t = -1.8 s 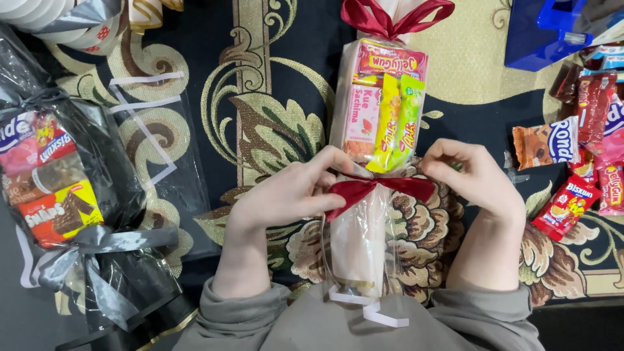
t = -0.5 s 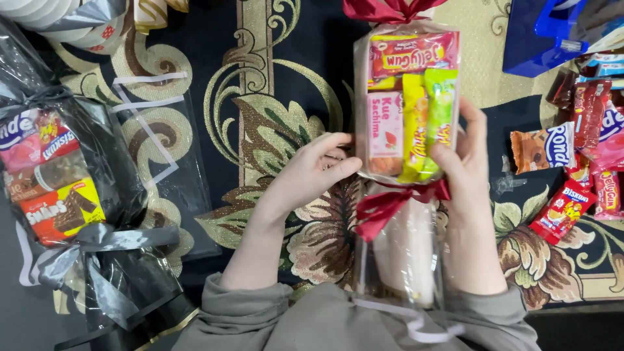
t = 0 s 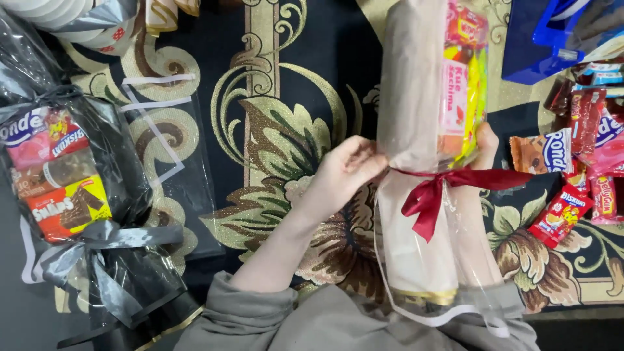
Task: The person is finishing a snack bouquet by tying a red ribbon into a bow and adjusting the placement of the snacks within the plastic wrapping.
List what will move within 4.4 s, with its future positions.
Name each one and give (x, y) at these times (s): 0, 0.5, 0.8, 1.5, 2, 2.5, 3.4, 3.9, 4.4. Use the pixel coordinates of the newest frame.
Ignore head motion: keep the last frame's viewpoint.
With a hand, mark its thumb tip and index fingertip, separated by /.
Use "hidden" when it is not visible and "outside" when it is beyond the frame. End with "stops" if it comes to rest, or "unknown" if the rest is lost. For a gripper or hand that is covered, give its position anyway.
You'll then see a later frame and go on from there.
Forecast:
pink snack bouquet with red bows: (436, 88) (470, 82) (477, 80) (529, 100) (496, 118) (446, 145) (442, 146) (442, 146) (447, 148)
left hand: (385, 165)/(383, 155) (384, 159)/(384, 162) (383, 162)/(386, 163) (362, 183)/(377, 154) (246, 100)/(248, 100) (269, 115)/(271, 114) (271, 123)/(274, 108) (299, 133)/(291, 126) (301, 62)/(312, 68)
right hand: (472, 114)/(417, 88) (510, 144)/(462, 97) (528, 152)/(486, 95) (560, 176)/(537, 104) (520, 147)/(506, 115) (461, 197)/(442, 182) (426, 138)/(448, 102) (426, 139)/(448, 103) (419, 143)/(447, 105)

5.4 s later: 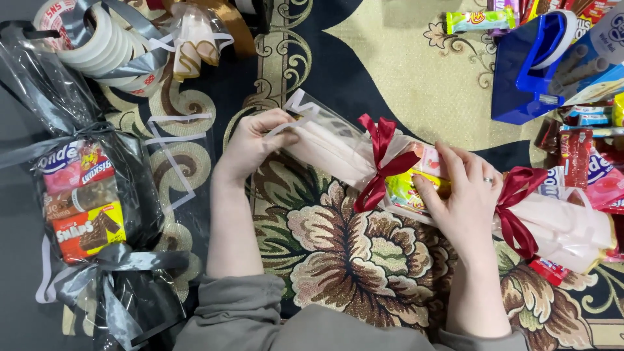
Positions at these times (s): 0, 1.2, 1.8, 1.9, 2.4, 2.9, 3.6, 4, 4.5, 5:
pink snack bouquet with red bows: (437, 183) (435, 186) (445, 187) (438, 188) (423, 178) (396, 163) stops
left hand: (301, 138)/(297, 137) (299, 132)/(307, 124) (328, 122)/(306, 137) (308, 120)/(300, 133) (263, 97)/(269, 108) (228, 96)/(229, 116) (225, 97)/(225, 112) (203, 96)/(216, 111) (235, 150)/(237, 146) (229, 122)/(235, 119)
right hand: (413, 179)/(438, 143) (412, 181)/(435, 146) outside (622, 225)/(615, 232) (598, 200)/(591, 212) (588, 195)/(580, 218) (558, 201)/(559, 200) (562, 196)/(571, 197) (380, 215)/(412, 151) (385, 206)/(401, 160)

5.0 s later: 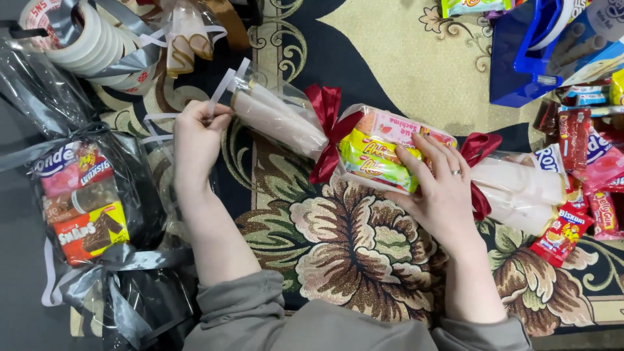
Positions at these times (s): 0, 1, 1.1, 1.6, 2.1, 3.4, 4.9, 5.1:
left hand: (226, 117)/(232, 114) (246, 122)/(248, 110) (251, 125)/(251, 108) (257, 122)/(251, 103) (237, 122)/(246, 120) (254, 115)/(260, 103) (235, 157)/(230, 138) (225, 151)/(223, 153)

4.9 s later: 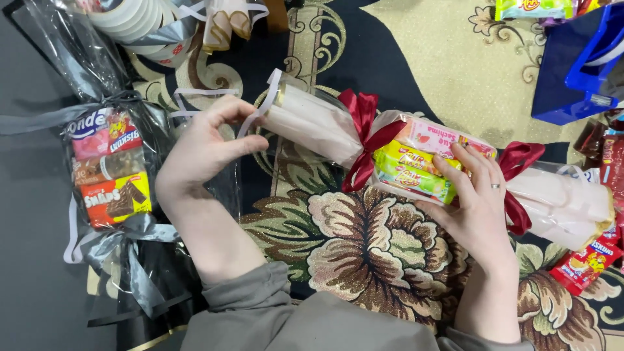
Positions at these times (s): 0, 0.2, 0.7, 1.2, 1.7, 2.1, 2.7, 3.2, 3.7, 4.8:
pink snack bouquet with red bows: (431, 160) (430, 161) (431, 160) (431, 159) (430, 158) (431, 157) (446, 153) (446, 155) (449, 155) (443, 160)
left hand: (266, 141)/(263, 121) (256, 133)/(253, 135) (242, 148)/(262, 136) (332, 160)/(324, 155) (337, 162)/(331, 161) (340, 167)/(338, 164) (361, 161)/(359, 155) (363, 162)/(363, 160) (368, 162)/(371, 159) (328, 157)/(336, 135)
right hand: (420, 202)/(440, 158) (418, 205)/(438, 159) (418, 204)/(438, 158) (417, 204)/(436, 156) (416, 203)/(435, 156) (417, 202)/(436, 156) (431, 195)/(465, 148) (430, 197)/(464, 151) (433, 198)/(467, 152) (437, 201)/(462, 155)

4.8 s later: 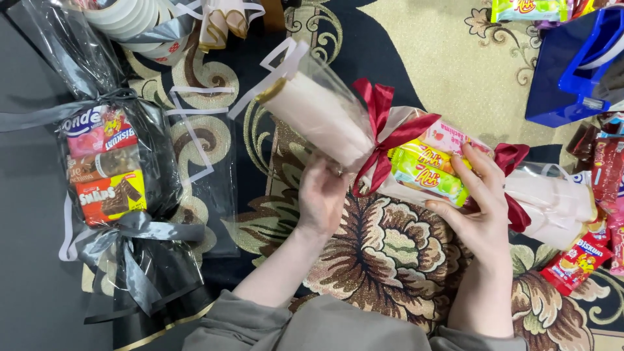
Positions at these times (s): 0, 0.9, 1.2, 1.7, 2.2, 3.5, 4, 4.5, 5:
pink snack bouquet with red bows: (437, 163) (440, 166) (441, 170) (445, 170) (445, 172) (439, 155) (445, 151) (449, 150) (444, 146)
left hand: (323, 159)/(331, 136) (343, 137)/(342, 124) (338, 133)/(337, 119) (340, 134)/(338, 118) (316, 124)/(314, 108) (299, 140)/(294, 130) (361, 148)/(366, 146) (372, 152)/(370, 146) (346, 135)/(352, 133)
right hand: (431, 204)/(456, 159) (441, 208)/(464, 161) (441, 211)/(464, 164) (443, 209)/(468, 163) (444, 211)/(468, 166) (425, 196)/(458, 155) (430, 192)/(468, 152) (432, 190)/(472, 151) (420, 185)/(466, 150)

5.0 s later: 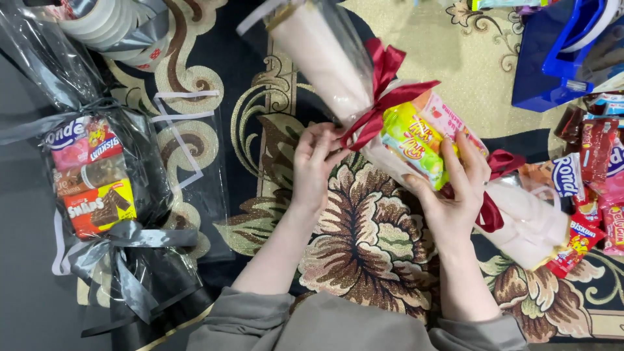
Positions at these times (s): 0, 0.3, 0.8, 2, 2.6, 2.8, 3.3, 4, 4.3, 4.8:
pink snack bouquet with red bows: (426, 137) (422, 140) (409, 180) (439, 176) (439, 176) (439, 175) (441, 176) (436, 171) (438, 173) (436, 163)
black snack bouquet with silver bows: (94, 175) (94, 175) (94, 175) (94, 175) (94, 175) (94, 175) (94, 175) (96, 176) (101, 177) (286, 152)
left hand: (329, 132)/(335, 129) (377, 158)/(368, 135) (333, 150)/(350, 142) (384, 158)/(388, 136) (425, 133)/(416, 115) (423, 134)/(414, 116) (419, 145)/(413, 117) (80, 181)/(68, 190) (87, 185)/(71, 180) (279, 161)/(249, 138)
right hand: (406, 178)/(448, 139) (396, 179)/(437, 144) (405, 226)/(429, 187) (494, 159)/(512, 138) (472, 155)/(482, 138) (471, 157)/(482, 139) (477, 152)/(478, 138) (475, 149)/(474, 137) (476, 151)/(476, 137) (478, 136)/(487, 122)

